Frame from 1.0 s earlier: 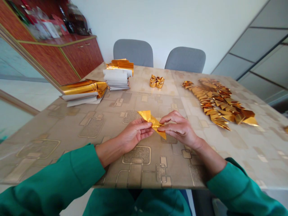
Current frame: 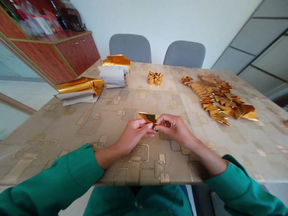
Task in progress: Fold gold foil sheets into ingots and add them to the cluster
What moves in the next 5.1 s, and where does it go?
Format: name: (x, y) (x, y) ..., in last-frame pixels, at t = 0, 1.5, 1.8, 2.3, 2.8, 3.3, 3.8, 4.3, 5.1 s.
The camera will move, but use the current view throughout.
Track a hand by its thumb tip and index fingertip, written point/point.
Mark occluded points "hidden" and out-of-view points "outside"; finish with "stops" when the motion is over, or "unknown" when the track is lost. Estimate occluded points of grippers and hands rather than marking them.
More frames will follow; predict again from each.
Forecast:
folded gold foil piece: (151, 120) (147, 116) stops
left hand: (157, 125)/(156, 127) (152, 120)/(153, 122) (152, 119)/(153, 122) (151, 118)/(151, 120) (150, 119)/(151, 121) (151, 119)/(148, 116) (151, 119)/(147, 116) (152, 121)/(149, 118) (151, 119)/(141, 118)
right hand: (155, 127)/(158, 128) (154, 124)/(160, 124) (155, 122)/(159, 125) (158, 118)/(159, 123) (154, 123)/(160, 126) (156, 121)/(160, 126) (151, 127)/(156, 129) (153, 127)/(158, 130) (158, 121)/(159, 119)

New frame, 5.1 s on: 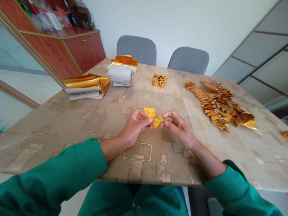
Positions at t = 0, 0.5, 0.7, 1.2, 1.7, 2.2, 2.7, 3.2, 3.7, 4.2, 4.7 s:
folded gold foil piece: (153, 118) (155, 117) (155, 118) (159, 122) (154, 116) (156, 120) (157, 124) stops
left hand: (156, 120)/(146, 118) (156, 119)/(150, 118) (157, 120)/(153, 120) (158, 124)/(158, 122) (154, 117)/(149, 118) (153, 121)/(151, 118) (156, 126)/(154, 122) (159, 128)/(152, 125) (162, 128)/(156, 126) stops
right hand: (163, 122)/(163, 120) (161, 127)/(161, 124) (161, 127)/(160, 128) (164, 124)/(164, 125) (161, 123)/(161, 119) (167, 120)/(162, 117) (164, 132)/(160, 131) (159, 126)/(163, 129) (162, 127)/(165, 130) (160, 130)/(163, 130) (161, 126)/(164, 128)

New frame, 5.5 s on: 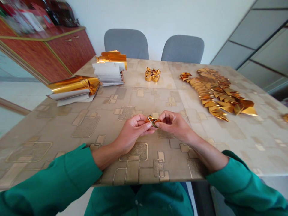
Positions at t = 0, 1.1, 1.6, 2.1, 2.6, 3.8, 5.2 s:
folded gold foil piece: (153, 121) (152, 123) (151, 120) (150, 121) (152, 120) (152, 117) (153, 114)
left hand: (154, 123)/(149, 123) (154, 124)/(149, 124) (152, 123)/(147, 122) (153, 125)/(147, 123) (153, 123)/(149, 121) (149, 117)/(146, 118) (149, 117)/(147, 120)
right hand: (155, 123)/(160, 124) (152, 125)/(157, 127) (152, 126)/(156, 124) (154, 122)/(158, 128) (154, 122)/(159, 126) (155, 118)/(161, 122) (158, 115)/(159, 119)

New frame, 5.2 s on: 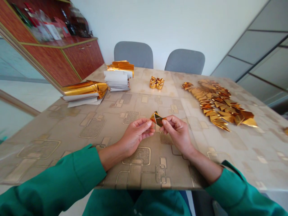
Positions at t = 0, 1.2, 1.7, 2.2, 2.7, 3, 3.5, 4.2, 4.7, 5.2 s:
folded gold foil piece: (157, 119) (159, 132) (160, 133) (161, 135) (159, 132) (159, 132) (155, 133) (155, 133) (154, 133) (154, 131)
left hand: (153, 122)/(151, 125) (157, 130)/(156, 133) (157, 131)/(156, 133) (158, 133)/(156, 135) (157, 131)/(159, 124) (159, 132)/(158, 126) (157, 131)/(156, 126) (157, 128)/(156, 129) (157, 135)/(157, 128) (157, 132)/(157, 127)
right hand: (162, 121)/(162, 125) (162, 130)/(164, 135) (163, 130)/(164, 132) (164, 130)/(167, 135) (163, 129)/(170, 136) (161, 128)/(168, 137) (158, 129)/(161, 136) (158, 130)/(161, 137) (156, 131)/(161, 137) (158, 128)/(159, 133)

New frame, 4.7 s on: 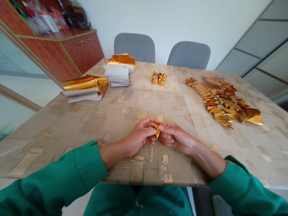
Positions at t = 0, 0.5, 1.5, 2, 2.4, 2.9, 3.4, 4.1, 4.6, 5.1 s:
folded gold foil piece: (156, 130) (156, 128) (156, 130) (158, 127) (158, 124) (156, 127) (154, 127) (153, 127) (152, 128) (159, 126)
left hand: (160, 132)/(159, 125) (160, 129)/(159, 123) (158, 124)/(161, 122) (157, 122)/(156, 121) (158, 122)/(158, 125) (158, 124)/(158, 122) (157, 126)/(157, 124) (155, 126)/(154, 124) (155, 127)/(155, 124) (157, 125)/(157, 121)
right hand: (159, 128)/(163, 134) (160, 125)/(161, 130) (165, 124)/(167, 131) (165, 126)/(168, 129) (163, 127)/(165, 128) (161, 130)/(159, 128) (159, 127)/(157, 130) (158, 128)/(157, 129) (158, 126)/(158, 129) (164, 123)/(167, 130)

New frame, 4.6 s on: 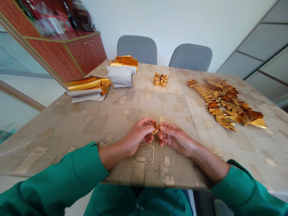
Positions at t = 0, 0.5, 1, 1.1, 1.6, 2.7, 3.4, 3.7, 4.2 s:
folded gold foil piece: (154, 129) (161, 127) (158, 131) (158, 131) (158, 131) (160, 124) (161, 125) (161, 127) (158, 130)
left hand: (157, 128)/(157, 126) (159, 126)/(159, 122) (162, 127)/(157, 127) (161, 126)/(157, 126) (161, 129)/(157, 127) (155, 124)/(157, 118) (160, 126)/(159, 123) stops
right hand: (161, 128)/(160, 130) (166, 124)/(169, 131) (162, 126)/(163, 133) (163, 125)/(165, 134) (162, 125)/(163, 133) (164, 125)/(162, 123) (165, 127)/(164, 131) (166, 125)/(169, 135) (163, 128)/(166, 134)

